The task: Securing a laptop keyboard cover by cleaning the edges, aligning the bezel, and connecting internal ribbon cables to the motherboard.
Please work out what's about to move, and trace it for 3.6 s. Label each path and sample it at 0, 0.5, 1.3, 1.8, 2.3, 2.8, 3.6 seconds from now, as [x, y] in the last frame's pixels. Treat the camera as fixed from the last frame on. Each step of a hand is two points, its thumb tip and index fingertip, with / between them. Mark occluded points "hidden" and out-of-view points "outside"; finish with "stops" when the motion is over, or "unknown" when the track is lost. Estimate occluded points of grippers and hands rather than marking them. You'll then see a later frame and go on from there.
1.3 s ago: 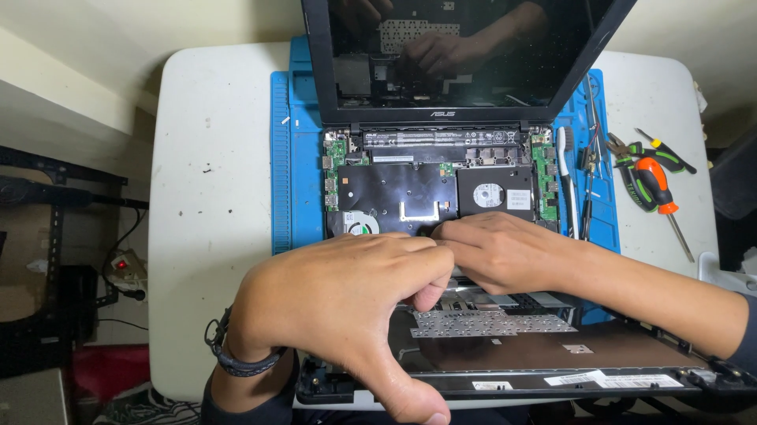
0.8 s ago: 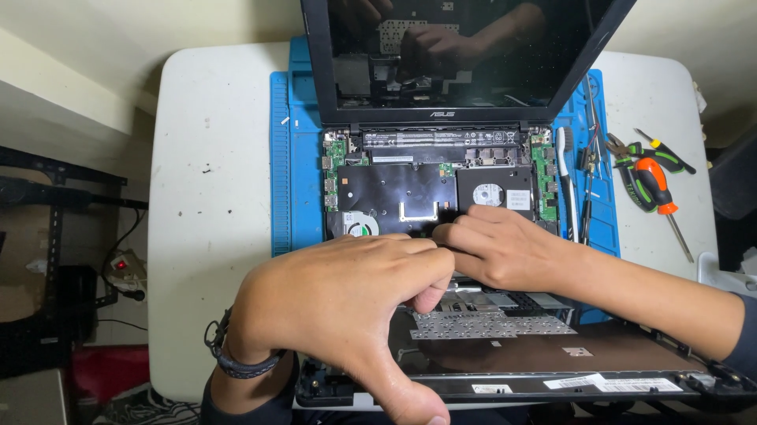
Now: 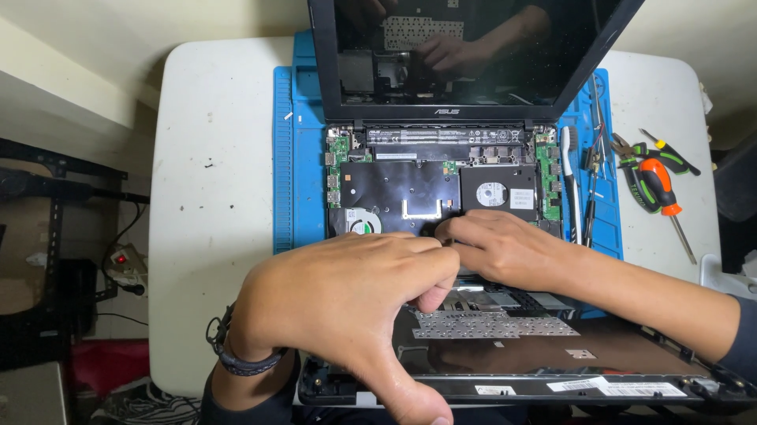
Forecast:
right hand: [450, 250]/[457, 253] [445, 261]/[468, 268] [431, 255]/[437, 255] [434, 251]/[441, 257] [426, 253]/[441, 253] [436, 253]/[443, 251] [434, 238]/[434, 241]

